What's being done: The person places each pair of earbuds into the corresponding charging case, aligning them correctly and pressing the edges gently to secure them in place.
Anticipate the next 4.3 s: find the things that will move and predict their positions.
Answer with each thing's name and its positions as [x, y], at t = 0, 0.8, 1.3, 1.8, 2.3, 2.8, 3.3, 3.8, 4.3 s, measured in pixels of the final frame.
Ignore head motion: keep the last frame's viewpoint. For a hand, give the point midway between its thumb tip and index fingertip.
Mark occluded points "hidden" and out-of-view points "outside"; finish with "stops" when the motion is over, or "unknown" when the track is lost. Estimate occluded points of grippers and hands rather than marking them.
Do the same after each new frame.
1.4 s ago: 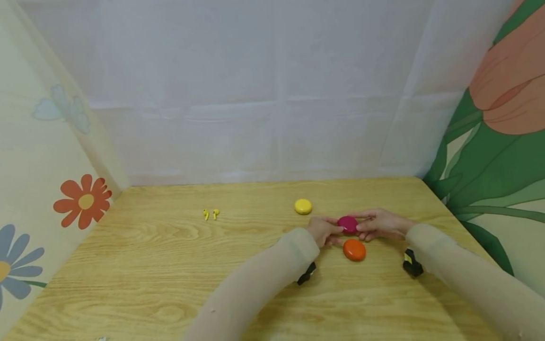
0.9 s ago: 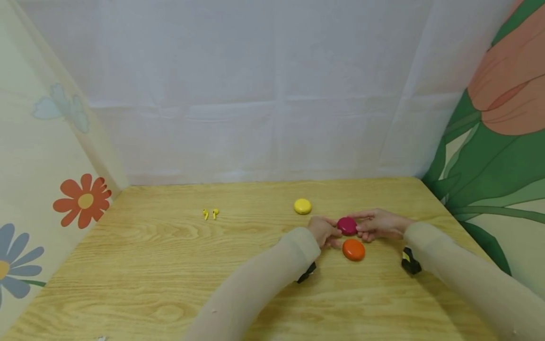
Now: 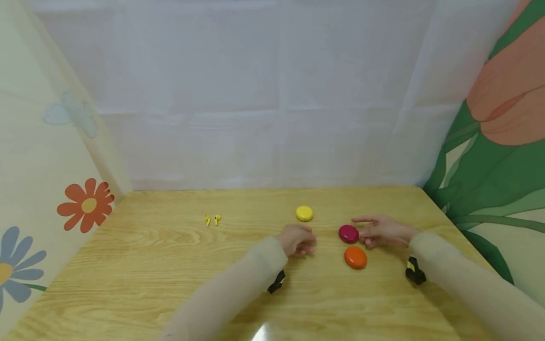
left hand: [320, 236] [296, 224] [296, 217] [297, 213] [297, 215] [299, 215] [302, 215] [299, 207] [300, 209]
right hand: [363, 228] [346, 214] [333, 211] [324, 212] [315, 215] [315, 215] [312, 215] [310, 207] [311, 208]

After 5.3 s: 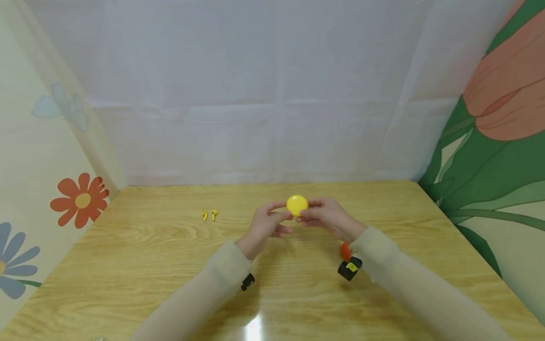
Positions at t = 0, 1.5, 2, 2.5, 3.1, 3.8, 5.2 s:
yellow earbud case: [297, 205] [293, 213] [293, 214] [293, 216] [291, 218] [292, 215] [288, 213]
left hand: [294, 208] [295, 207] [295, 208] [294, 209] [288, 210] [250, 220] [214, 221]
right hand: [303, 211] [295, 219] [296, 221] [297, 222] [296, 226] [297, 222] [293, 221]

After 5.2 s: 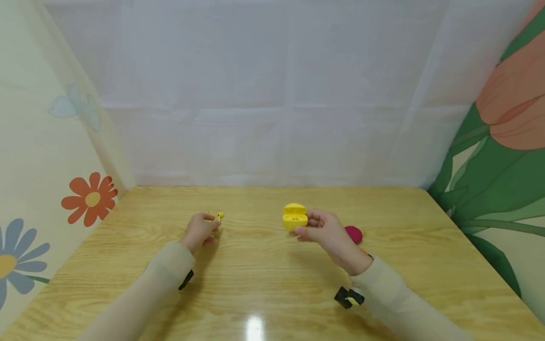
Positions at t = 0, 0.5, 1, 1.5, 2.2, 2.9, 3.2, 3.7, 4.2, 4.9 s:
yellow earbud case: [295, 218] [295, 218] [296, 218] [296, 218] [297, 220] [296, 221] [295, 223] [293, 224] [292, 225] [289, 228]
yellow earbud: [221, 216] [221, 216] [221, 216] [221, 216] [218, 210] [218, 215] [221, 218] [228, 221] [237, 224] [246, 226]
left hand: [220, 223] [221, 223] [221, 222] [223, 221] [224, 219] [224, 222] [227, 225] [233, 229] [241, 231] [251, 234]
right hand: [300, 226] [299, 227] [300, 227] [300, 226] [300, 226] [299, 229] [299, 230] [298, 232] [296, 234] [293, 236]

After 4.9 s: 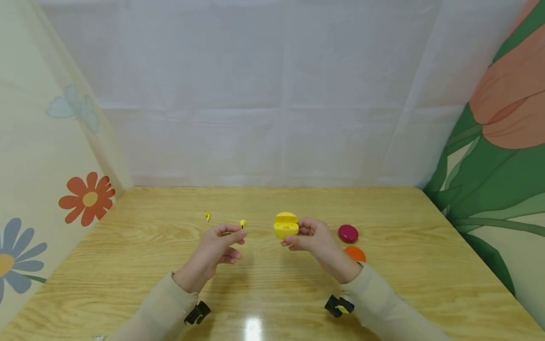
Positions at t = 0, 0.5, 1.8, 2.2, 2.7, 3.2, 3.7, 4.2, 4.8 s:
yellow earbud: [243, 224] [251, 225] [271, 223] [277, 223] [281, 225] [282, 228] stops
left hand: [248, 233] [255, 234] [277, 233] [283, 233] [286, 232] [285, 230] [287, 230] [284, 232] [263, 233]

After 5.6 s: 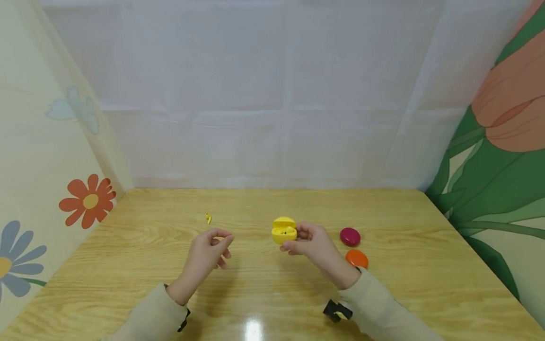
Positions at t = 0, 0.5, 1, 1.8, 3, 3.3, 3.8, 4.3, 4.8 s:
left hand: [236, 239] [224, 236] [218, 235] [214, 230] [212, 228] [212, 227] stops

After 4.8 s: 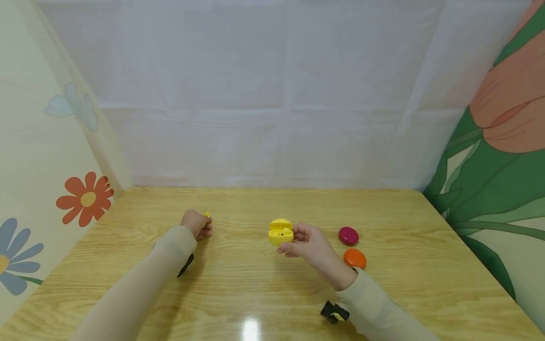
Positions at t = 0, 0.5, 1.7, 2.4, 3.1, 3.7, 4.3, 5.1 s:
yellow earbud: [208, 215] [206, 214] [220, 213] [231, 217] [242, 218] [251, 221] [259, 221] [271, 221]
left hand: [213, 222] [211, 221] [224, 220] [238, 224] [250, 227] [259, 229] [267, 230] [280, 229]

